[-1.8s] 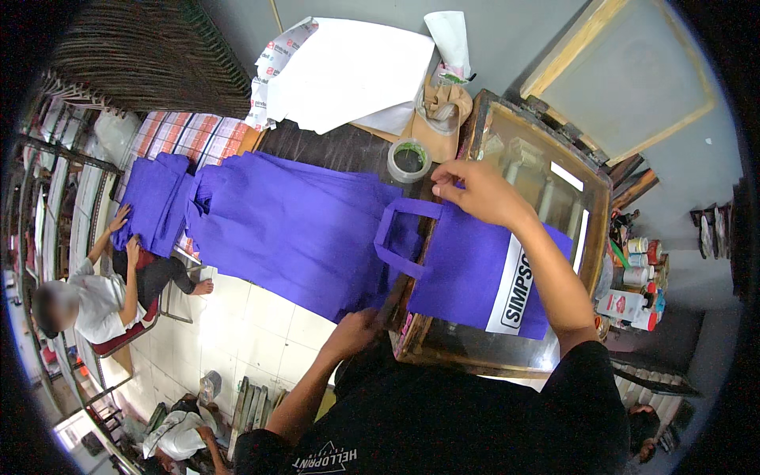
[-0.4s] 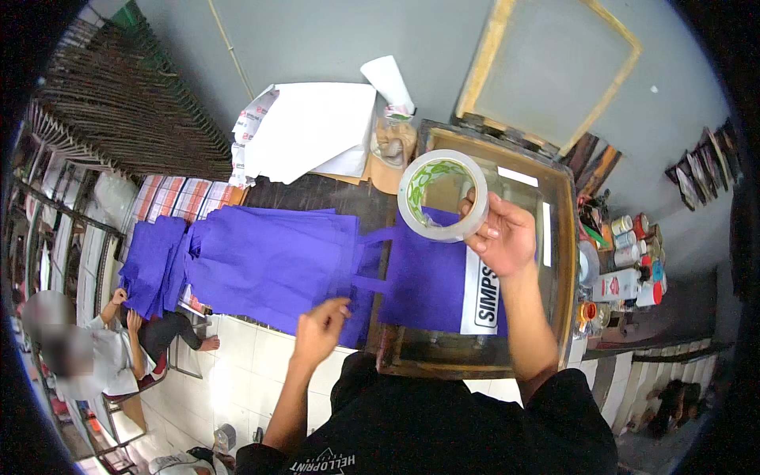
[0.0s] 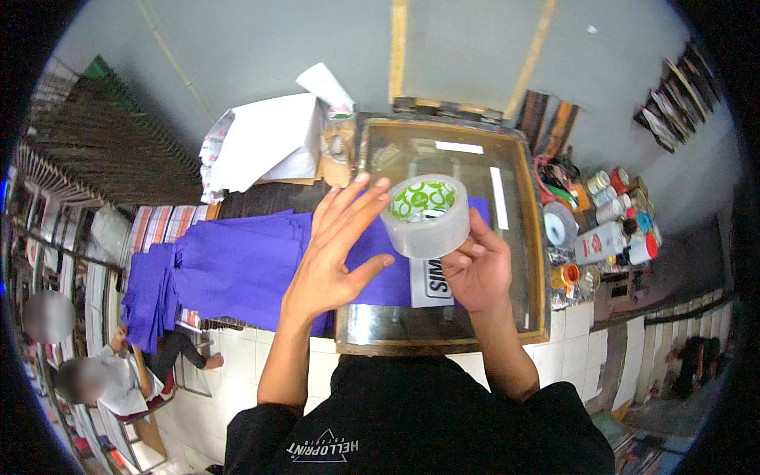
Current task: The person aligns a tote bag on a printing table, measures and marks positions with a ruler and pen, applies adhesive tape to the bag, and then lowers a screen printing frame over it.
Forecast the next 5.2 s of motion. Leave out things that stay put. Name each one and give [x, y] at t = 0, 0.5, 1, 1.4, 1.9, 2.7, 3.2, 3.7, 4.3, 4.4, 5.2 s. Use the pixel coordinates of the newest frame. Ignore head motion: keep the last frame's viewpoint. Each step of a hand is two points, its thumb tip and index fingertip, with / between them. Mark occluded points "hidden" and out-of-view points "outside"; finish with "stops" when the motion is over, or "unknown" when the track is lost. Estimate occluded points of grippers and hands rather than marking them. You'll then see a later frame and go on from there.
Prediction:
roll of clear tape: [425, 216] [473, 296] [466, 346] [449, 374] [450, 384] [509, 373] [511, 364] [504, 364] [492, 371] [484, 385] [497, 369]
purple tote bag: [398, 267] [398, 267] [398, 267] [398, 267] [398, 267] [413, 245] [407, 243] [412, 245] stops
white SIMPSON paper printout: [433, 273] [433, 273] [433, 273] [433, 273] [433, 273] [435, 255] [432, 247] [436, 247] stops
left hand: [387, 258]/[392, 211] [464, 324]/[476, 292] [454, 360]/[470, 336] [428, 378]/[453, 359] [455, 392]/[452, 348] [421, 286]/[411, 259] [424, 270]/[416, 241] [430, 269]/[422, 241] [502, 385]/[496, 349] [496, 387]/[488, 357] [505, 357]/[494, 346]
right hand: [480, 212]/[466, 208] [529, 298]/[525, 285] [501, 349]/[491, 331] [476, 370]/[474, 364] [470, 381]/[474, 378] [521, 369]/[526, 365] [527, 361]/[530, 357] [520, 359]/[524, 353] [513, 367]/[516, 364] [508, 372]/[510, 370] [514, 342]/[519, 340]

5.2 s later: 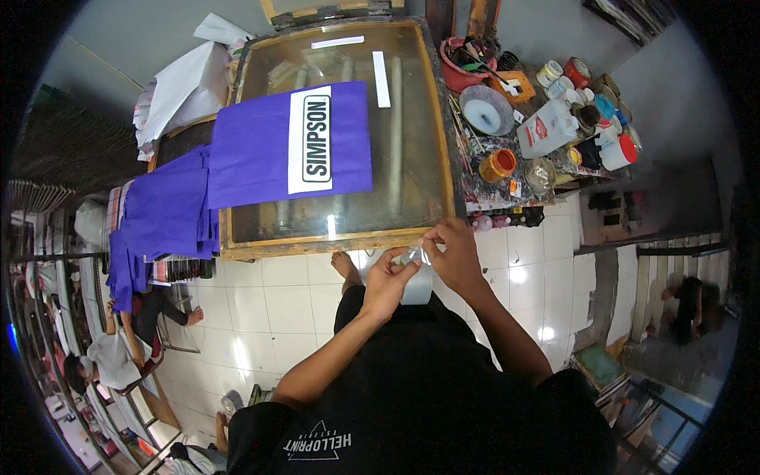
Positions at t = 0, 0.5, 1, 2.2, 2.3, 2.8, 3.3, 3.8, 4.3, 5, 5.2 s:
roll of clear tape: [414, 279] [418, 279] [416, 277] [417, 281] [417, 283] [421, 282] [424, 283] [419, 282] [417, 300] [451, 284] [451, 277]
red utility knife: hidden hidden hidden [574, 62] [560, 166] [474, 265] [454, 260] [477, 258] [454, 255] [468, 241] [461, 232]
left hand: [418, 263]/[409, 252] [418, 259]/[408, 254] [415, 265]/[414, 256] [419, 271]/[417, 263] [420, 274]/[419, 261] [426, 278]/[417, 258] [429, 277]/[415, 259] [426, 280]/[415, 260] [423, 303]/[420, 278] [451, 275]/[454, 278] [450, 262]/[455, 267]
right hand: [425, 243]/[430, 240] [422, 243]/[430, 231] [416, 234]/[429, 227] [608, 64]/[599, 62] [590, 132]/[573, 136] [469, 281]/[464, 253] [480, 278]/[463, 254] [495, 271]/[492, 260] [440, 281]/[446, 272] [452, 252]/[458, 241] [448, 244]/[454, 228]

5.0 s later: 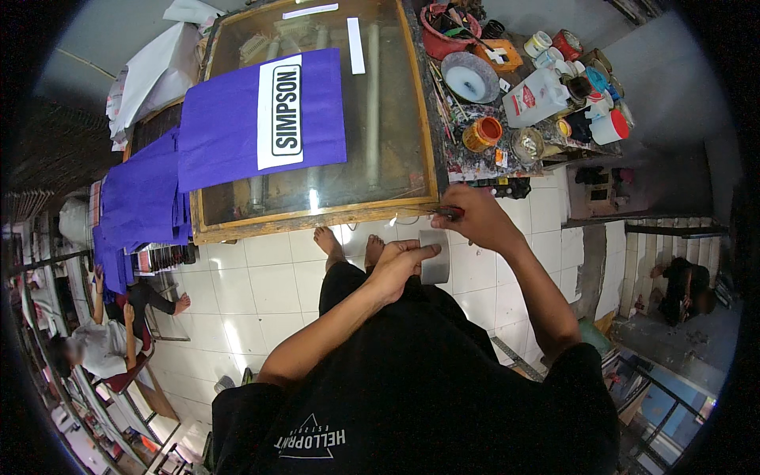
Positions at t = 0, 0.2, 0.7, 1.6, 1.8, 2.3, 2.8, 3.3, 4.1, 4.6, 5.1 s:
roll of clear tape: [433, 258] [434, 251] [432, 252] [440, 263] [440, 255] [435, 260] [437, 253] [436, 252] [420, 267] [466, 251] [185, 218]
red utility knife: [450, 213] [443, 203] [468, 203] [478, 207] [458, 207] [439, 210] [447, 188] [468, 226] [502, 218] [541, 78] [469, 19]
left hand: [433, 248]/[437, 252] [432, 234]/[438, 240] [434, 244]/[413, 236] [435, 260]/[435, 235] [432, 250]/[433, 225] [437, 255]/[429, 234] [439, 245]/[427, 227] [439, 244]/[422, 225] [427, 265]/[419, 238] [459, 268]/[469, 214] [176, 234]/[151, 206]
right hand: [433, 225]/[440, 212] [428, 215]/[435, 199] [463, 219]/[463, 200] [466, 225]/[476, 212] [441, 220]/[445, 206] [434, 221]/[443, 210] [430, 208]/[444, 188] [480, 240]/[481, 226] [506, 228]/[513, 237] [531, 85]/[523, 77] [455, 20]/[464, 22]

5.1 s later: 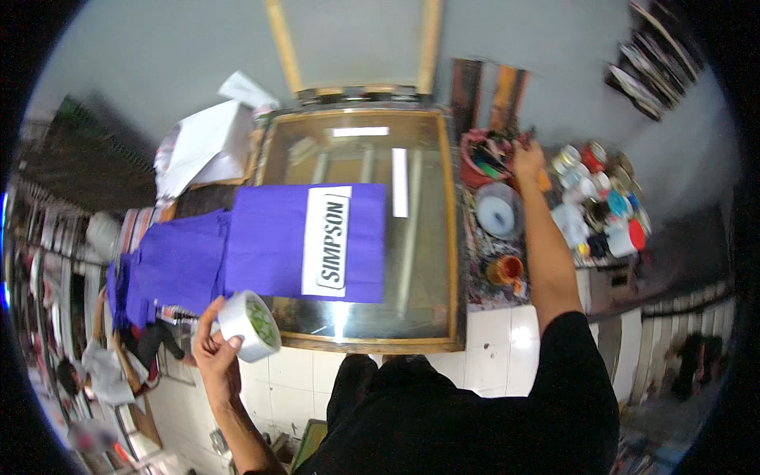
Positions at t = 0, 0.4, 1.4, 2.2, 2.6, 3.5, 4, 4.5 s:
roll of clear tape: [249, 325] [211, 247] [255, 178] stops
purple tote bag: [306, 241] [306, 241] [306, 241] [323, 231] [327, 233] [319, 240] stops
white SIMPSON paper printout: [327, 241] [327, 241] [327, 241] [342, 233] [338, 251] [317, 267] stops
small strip of clear tape: hidden hidden [478, 343] [482, 357] [416, 218] [387, 242] [387, 270] [374, 269]
left hand: [240, 336]/[215, 296] [217, 247]/[206, 222] [217, 210]/[215, 192] [309, 268]/[280, 243] [293, 250]/[297, 217] [274, 268]/[273, 243] [290, 319]/[283, 297] [300, 312]/[287, 279]
right hand: [513, 141]/[520, 142] [554, 155]/[569, 147] [481, 342]/[482, 350] [502, 348]/[501, 345] [397, 267]/[415, 230] [378, 288]/[392, 251] [371, 313]/[389, 281] [360, 310]/[374, 277]

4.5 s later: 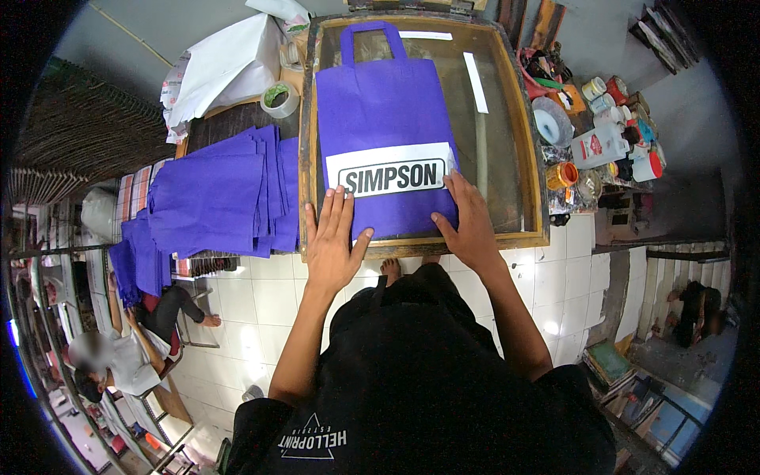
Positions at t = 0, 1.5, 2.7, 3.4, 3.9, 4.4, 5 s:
white SIMPSON paper printout: [392, 171] [388, 178] [391, 192] stops
small strip of clear tape: [450, 167] [436, 174] [459, 183] stops
left hand: [368, 230]/[347, 194] [369, 234]/[351, 198] [383, 240]/[366, 211] unknown
right hand: [438, 215]/[452, 176] [428, 221]/[433, 183] [437, 232]/[446, 184] stops

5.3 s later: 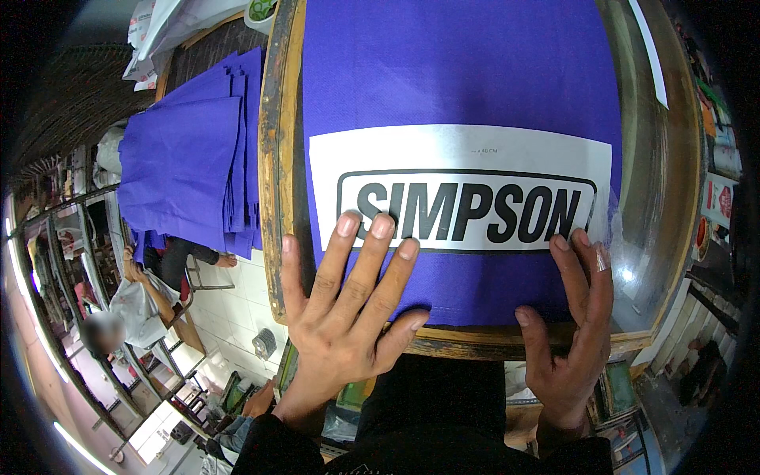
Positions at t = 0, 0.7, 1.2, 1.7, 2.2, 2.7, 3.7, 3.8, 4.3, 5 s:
purple tote bag: [457, 114] [457, 114] [467, 106] [469, 105] [476, 105] [456, 105] [476, 107] [480, 107] [469, 109] [469, 102]
small strip of clear tape: [607, 239] [607, 240] [573, 228] [558, 225] [555, 225] hidden hidden [559, 227] [561, 228] [585, 208]
right hand: [523, 313]/[588, 246] [525, 314]/[582, 245] [512, 315]/[557, 243] [505, 318]/[556, 248] [501, 321]/[542, 257] unknown

